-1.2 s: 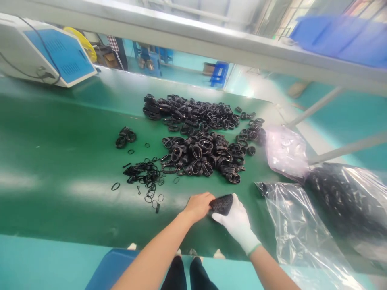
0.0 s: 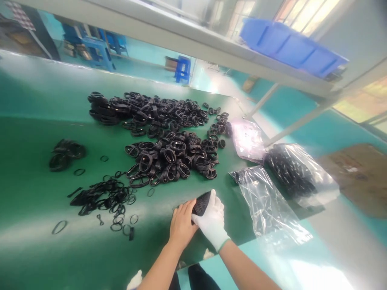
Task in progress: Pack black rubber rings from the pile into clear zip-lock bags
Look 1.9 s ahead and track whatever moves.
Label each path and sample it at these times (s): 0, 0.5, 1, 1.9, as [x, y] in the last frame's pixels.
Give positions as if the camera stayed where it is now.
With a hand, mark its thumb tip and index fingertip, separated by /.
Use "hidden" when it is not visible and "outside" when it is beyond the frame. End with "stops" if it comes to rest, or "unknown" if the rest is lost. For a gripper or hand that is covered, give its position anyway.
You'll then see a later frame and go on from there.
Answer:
stack of black rubber rings: [201, 205] [202, 204] [242, 222] [304, 240]
clear zip-lock bag: [268, 205] [268, 205] [268, 205] [283, 197]
left hand: [195, 222]/[197, 201] [192, 210]/[196, 205] [206, 203]/[202, 196] [300, 223]/[297, 222]
right hand: [197, 213]/[215, 191] [200, 214]/[215, 192] [244, 238]/[252, 210] [312, 256]/[296, 216]

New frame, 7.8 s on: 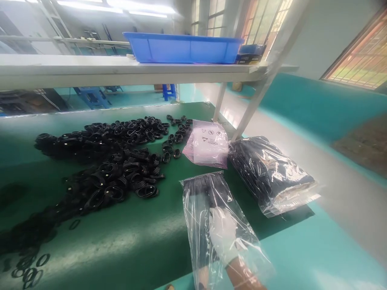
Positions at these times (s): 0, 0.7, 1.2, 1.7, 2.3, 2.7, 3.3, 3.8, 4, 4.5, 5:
stack of black rubber rings: hidden hidden hidden [145, 205] [114, 248] [143, 231] [132, 232] [132, 233] [134, 231] [129, 233] [129, 233]
small bunch of black rubber rings: [147, 191] [147, 191] [139, 218] [122, 229] [118, 238] [112, 233] [124, 233] hidden hidden hidden hidden
small bunch of black rubber rings: hidden hidden hidden [101, 219] [101, 219] [101, 219] [101, 219] [101, 219] [101, 217] [116, 236] hidden

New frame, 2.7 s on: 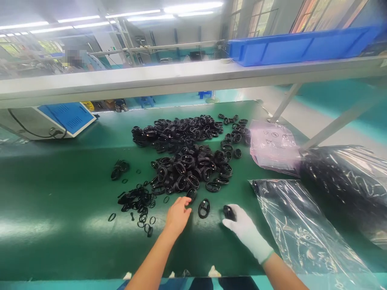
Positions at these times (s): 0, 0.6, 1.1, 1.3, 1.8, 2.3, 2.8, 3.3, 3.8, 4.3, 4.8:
stack of black rubber rings: [229, 213] [217, 212] [215, 213] [215, 212] [213, 212] [212, 212] [208, 213] [208, 213] [209, 212] [208, 214] [206, 214]
small bunch of black rubber rings: [192, 195] [192, 195] [192, 195] [191, 194] [206, 212] hidden hidden hidden hidden hidden hidden
small bunch of black rubber rings: hidden hidden hidden hidden hidden hidden [198, 189] [198, 189] [191, 202] [189, 218] [196, 216]
left hand: [191, 211]/[195, 199] [212, 225]/[210, 201] [213, 227]/[211, 203] [189, 205]/[193, 200] [211, 225]/[207, 223] [198, 187]/[191, 173] [199, 229]/[200, 206] [202, 231]/[203, 206] [187, 207]/[194, 200] [191, 229]/[191, 207] [198, 231]/[200, 205]
right hand: [223, 221]/[224, 209] [218, 213]/[216, 208] [214, 214]/[213, 209] [214, 214]/[214, 210] [215, 212]/[214, 209] [210, 215]/[213, 209] [210, 215]/[213, 209] [206, 217]/[215, 208] [205, 216]/[214, 209] [205, 217]/[215, 210] [204, 217]/[217, 205]

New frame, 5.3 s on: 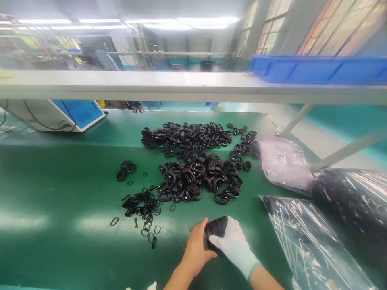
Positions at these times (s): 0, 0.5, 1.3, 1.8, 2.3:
clear zip-lock bag: [310, 244] [310, 244] [310, 244] [310, 244] [335, 256]
stack of black rubber rings: [216, 231] [216, 231] [216, 225] [277, 273] outside
left hand: [212, 255]/[208, 221] [215, 254]/[210, 223] [208, 243]/[209, 220] [242, 245]/[236, 229] outside
right hand: [216, 237]/[225, 220] [216, 232]/[229, 217] [210, 233]/[229, 212] [272, 287]/[291, 258] outside

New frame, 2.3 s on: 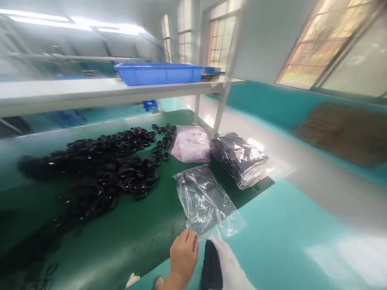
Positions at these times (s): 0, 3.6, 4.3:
clear zip-lock bag: [206, 201] [198, 204] [197, 199]
stack of black rubber rings: [211, 264] [182, 188] [183, 186]
left hand: [193, 238]/[196, 240] [170, 224]/[172, 221] [174, 186]/[174, 185]
right hand: [214, 270]/[212, 237] [185, 196]/[187, 183] [193, 204]/[191, 196]

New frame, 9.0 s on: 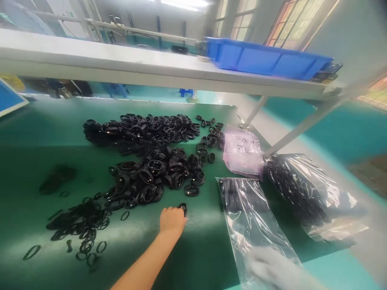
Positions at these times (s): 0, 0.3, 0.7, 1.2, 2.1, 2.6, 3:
small bunch of black rubber rings: [182, 210] [181, 212] [172, 225] [173, 222] [166, 232] [159, 240] [159, 240]
small bunch of black rubber rings: [192, 191] [190, 192] [192, 204] [191, 204] [181, 232] [182, 228] [176, 229]
left hand: [183, 218]/[180, 219] [175, 221]/[180, 205] [162, 236]/[165, 227] [174, 227]/[176, 212] [167, 224]/[178, 221] [170, 228]/[178, 214] [168, 220]/[171, 219]

